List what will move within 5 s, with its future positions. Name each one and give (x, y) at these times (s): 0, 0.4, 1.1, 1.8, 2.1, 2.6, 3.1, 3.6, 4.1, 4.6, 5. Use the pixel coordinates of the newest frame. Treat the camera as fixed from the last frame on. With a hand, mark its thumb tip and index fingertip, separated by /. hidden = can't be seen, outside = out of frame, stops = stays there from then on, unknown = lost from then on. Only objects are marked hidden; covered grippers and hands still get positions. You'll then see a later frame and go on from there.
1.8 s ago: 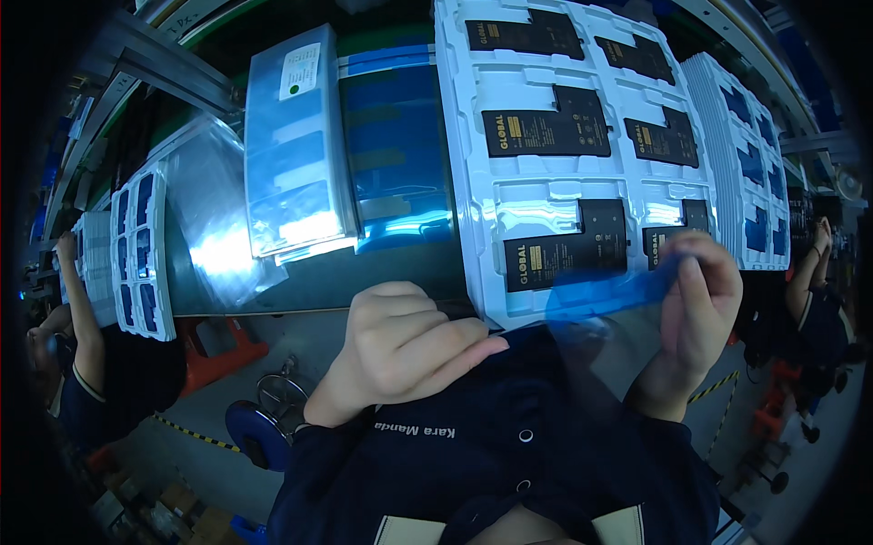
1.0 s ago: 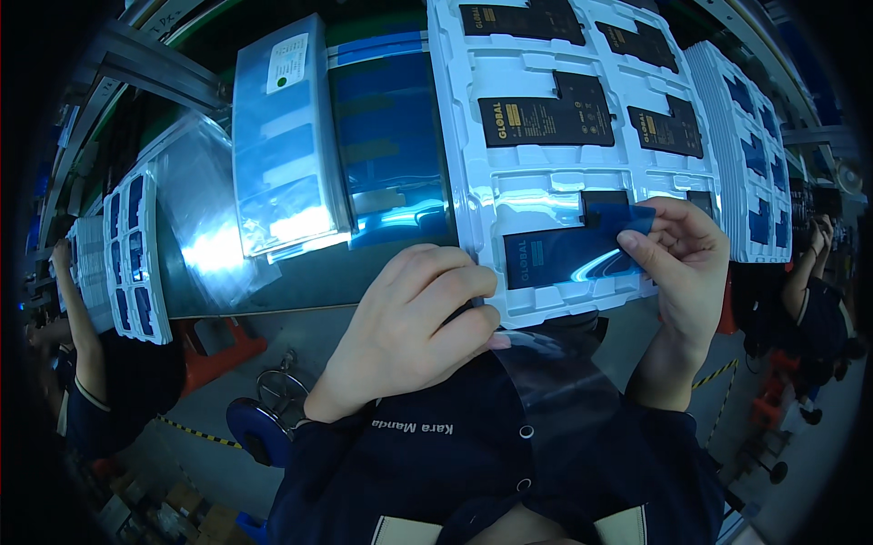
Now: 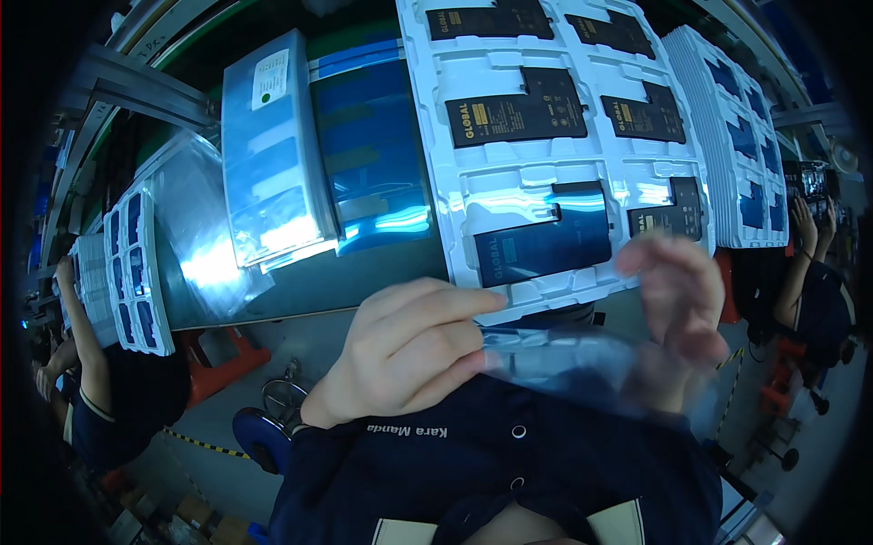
clear film backing sheet: (587, 375) (620, 371) (626, 324) (634, 307) (640, 303) (642, 299) (655, 289) (586, 278) (384, 250) (316, 178) (292, 170)
blue protective film: hidden hidden (674, 320) (674, 222) (660, 224) (665, 221) (668, 221) (653, 222) stops
blue protective film: hidden hidden hidden hidden hidden hidden hidden hidden (512, 185) (545, 3) (558, 52)
blue protective film: hidden hidden hidden hidden hidden hidden hidden hidden hidden (328, 174) (288, 167)
left hand: (491, 353)/(469, 336) (587, 319)/(587, 269) (641, 329)/(638, 307) (617, 320)/(612, 303) (616, 316)/(610, 291) (611, 309)/(609, 287) (616, 302)/(627, 287) (553, 296)/(530, 224) (329, 247)/(314, 208) (292, 218)/(283, 200) (272, 204)/(260, 177)
right hand: (671, 352)/(646, 227) (652, 312)/(642, 315) (685, 318)/(691, 296) (715, 221)/(725, 186) (694, 214)/(698, 180) (691, 212)/(693, 180) (698, 221)/(724, 167) (631, 274)/(621, 253) (619, 176)/(587, 142) (605, 26)/outside (620, 72)/(612, 46)

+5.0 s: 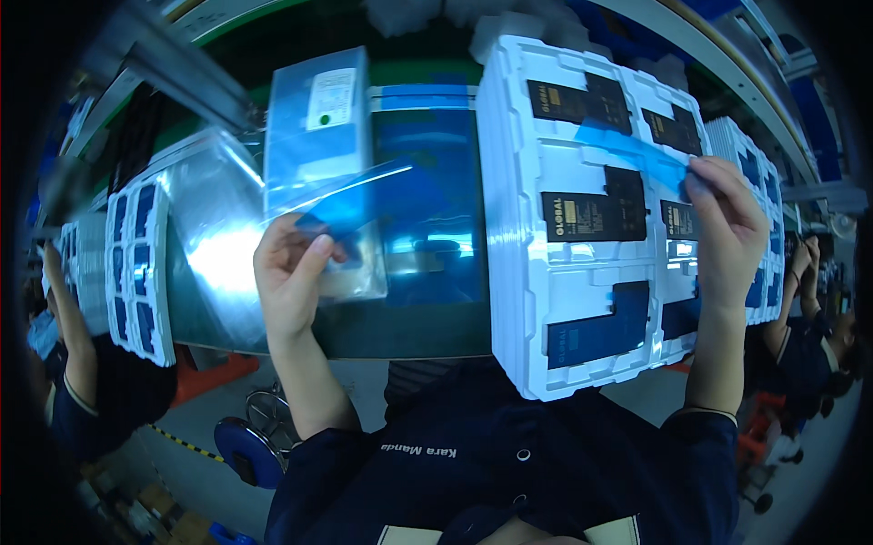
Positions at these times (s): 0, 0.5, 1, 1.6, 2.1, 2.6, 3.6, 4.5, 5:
clear film backing sheet: (352, 211) (366, 210) (371, 208) (367, 210) (369, 210) (548, 341) (220, 240) stops
blue protective film: (638, 155) (596, 238) (589, 244) (584, 244) (573, 239) (497, 199) stops
blue protective film: (348, 207) (351, 221) (350, 219) (345, 221) (347, 220) (503, 314) (636, 156) (662, 187) (648, 222)
left hand: (325, 244)/(315, 211) (317, 250)/(310, 215) (313, 253)/(303, 208) (311, 254)/(300, 209) (313, 252)/(303, 211) (473, 355)/(475, 316) (225, 235)/(228, 233) (652, 292)/(657, 189) (644, 298)/(648, 191)
right hand: (687, 188)/(687, 163) (648, 218)/(648, 195) (647, 219)/(646, 197) (642, 219)/(642, 197) (634, 223)/(638, 191) (621, 314)/(575, 275) (710, 219)/(700, 231) (724, 215)/(727, 193) (711, 218)/(711, 198)

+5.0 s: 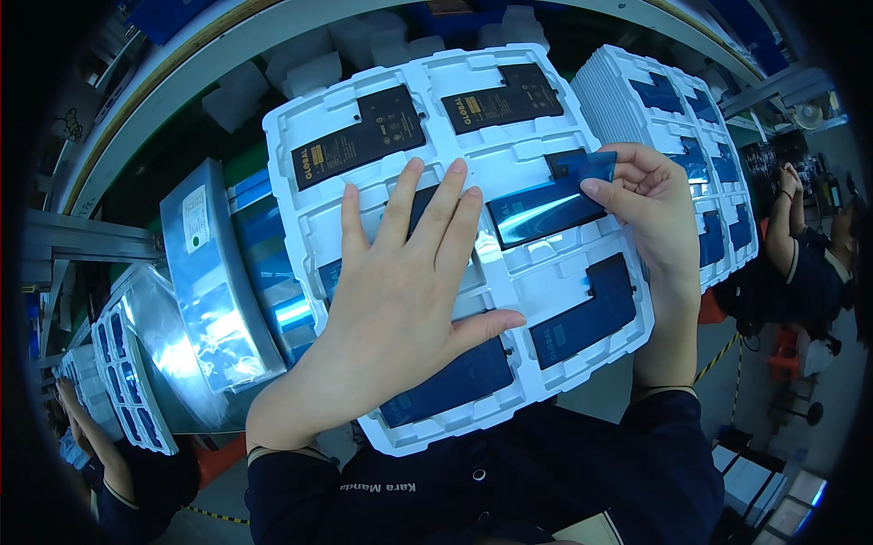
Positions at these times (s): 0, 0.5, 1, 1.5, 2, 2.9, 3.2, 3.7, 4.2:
clear sheet of blue films: (273, 270) (273, 270) (273, 270) (273, 270) (296, 269) (271, 211) (272, 220) (227, 217) (168, 212)
blue protective film: (551, 204) (552, 206) (548, 208) (537, 210) (524, 215) stops
blue protective film: hidden hidden hidden hidden hidden hidden hidden (313, 206) (374, 113)
left hand: (507, 323)/(465, 198) (507, 322)/(473, 216) unknown
right hand: (592, 186)/(588, 158) (591, 188)/(587, 158) (585, 190)/(583, 161) (611, 182)/(584, 156) (612, 174)/(589, 154) (386, 219)/(393, 208) (391, 251)/(370, 206) (411, 204)/(391, 163) (413, 96)/(413, 84)

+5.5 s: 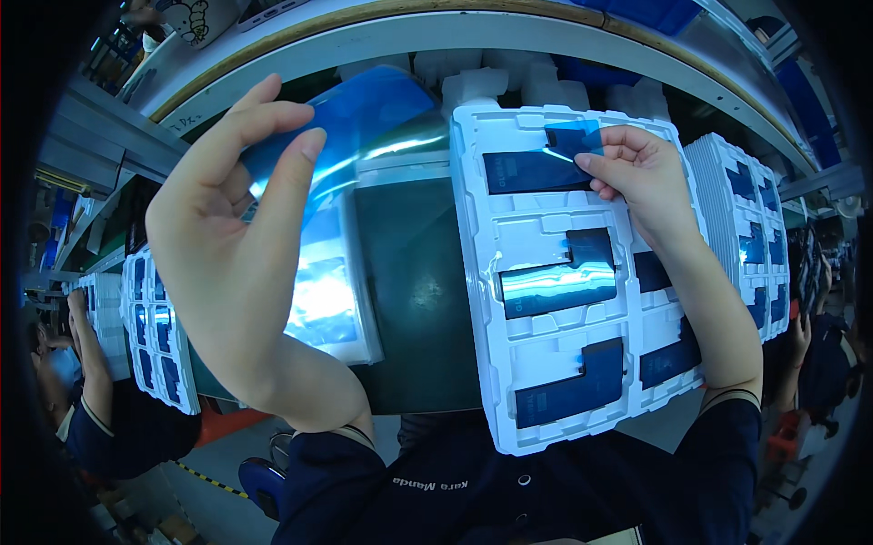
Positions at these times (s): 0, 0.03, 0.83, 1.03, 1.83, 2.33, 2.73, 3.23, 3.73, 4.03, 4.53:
clear sheet of blue films: (355, 143) (356, 143) (390, 156) (498, 222) (559, 232) (462, 165) (421, 135) (433, 131) (431, 132) (435, 133) (428, 131)
blue protective film: hidden hidden hidden hidden (588, 220) hidden (761, 192) (752, 189) (747, 189) stops
left hand: (300, 143)/(296, 114) (300, 143)/(294, 114) (340, 185)/(319, 78) (452, 254)/(446, 107) (534, 277)/(542, 244) (201, 237)/(382, 151) (201, 153)/(329, 127) (239, 139)/(350, 119) (283, 129)/(344, 123) (273, 140)/(349, 129) (262, 142)/(336, 132)
right hand: (583, 161)/(584, 143) (583, 161)/(584, 143) (587, 165)/(589, 121) (609, 213)/(631, 126) (625, 269)/(637, 232) (726, 155)/(723, 128) (676, 167)/(677, 147) (672, 168)/(671, 149) stops

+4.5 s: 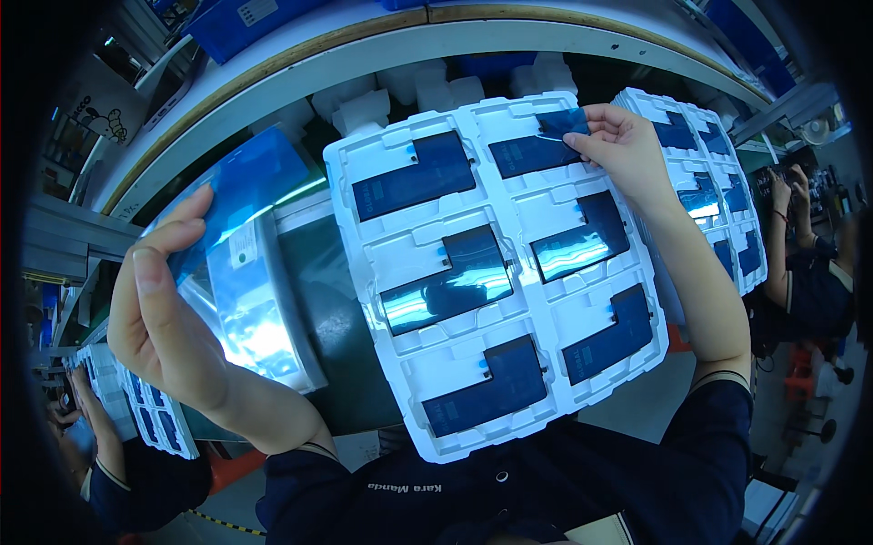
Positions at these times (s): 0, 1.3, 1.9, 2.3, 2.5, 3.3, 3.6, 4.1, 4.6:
white tray of batteries: (514, 259) (514, 259) (514, 259) (514, 259) (514, 259) (523, 254) (528, 248) (529, 246) (536, 241)
clear sheet of blue films: (250, 204) (252, 201) (253, 202) (255, 200) (247, 208) (205, 255) (166, 320) (134, 357) (141, 343)
blue protective film: (610, 343) (610, 343) (610, 343) (610, 343) (610, 343) (610, 343) (610, 343) (610, 343) (632, 340)
blue protective film: (539, 147) (532, 147) (529, 148) (534, 147) (533, 148) (459, 224) (459, 224) (459, 224) (499, 191)
right hand: (570, 139)/(570, 120) (577, 132)/(574, 114) (575, 135)/(572, 115) (572, 137)/(571, 118) (569, 139)/(569, 121) (660, 313)/(669, 329) (667, 304)/(673, 326) (664, 301)/(675, 323) (718, 321)/(694, 294)

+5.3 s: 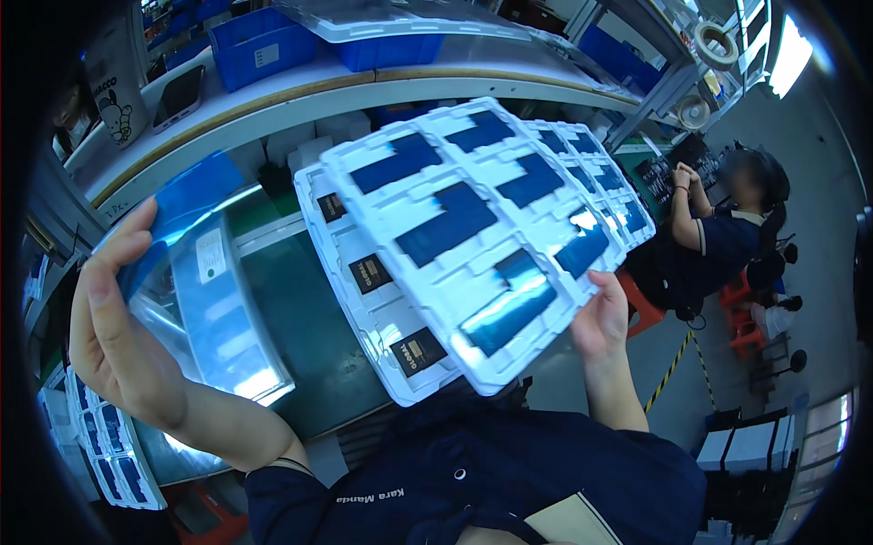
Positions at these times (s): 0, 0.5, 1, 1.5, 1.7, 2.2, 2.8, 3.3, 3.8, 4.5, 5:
white tray of batteries: (494, 207) (606, 213) (591, 182) stops
clear sheet of blue films: (191, 218) (212, 181) (124, 188) (231, 274) (407, 340) (434, 419) (460, 428) (456, 402) stops
blue protective film: (510, 311) (606, 272) (603, 237) (602, 230) stops
blue protective film: (582, 248) (649, 267) (635, 222) stops
blue protective film: (447, 229) (586, 215) (573, 187) stops
blue protective film: (531, 184) (630, 218) (612, 181) stops
blue protective film: (397, 166) (564, 168) (544, 144) stops
blue protective film: (479, 134) (611, 179) (585, 144) stops
blue protective film: hidden hidden hidden hidden hidden hidden (477, 417) (457, 325) (450, 334) (444, 334) (440, 335)
left hand: (95, 280)/(141, 237) (136, 239)/(169, 207) (103, 260)/(67, 241) (294, 493)/(270, 439) (409, 454)/(428, 441) (435, 439)/(419, 417) (471, 462)/(424, 441) (433, 428)/(417, 414) (424, 425)/(410, 408) stops
right hand: (592, 275)/(579, 240) (655, 277)/(648, 262) (644, 230)/(643, 222) (611, 236)/(632, 217) (551, 361)/(504, 296) (454, 427)/(448, 407) (515, 389)/(508, 370) (490, 306)/(488, 274) (479, 315)/(477, 284) (478, 316)/(476, 287) (480, 318)/(483, 277)

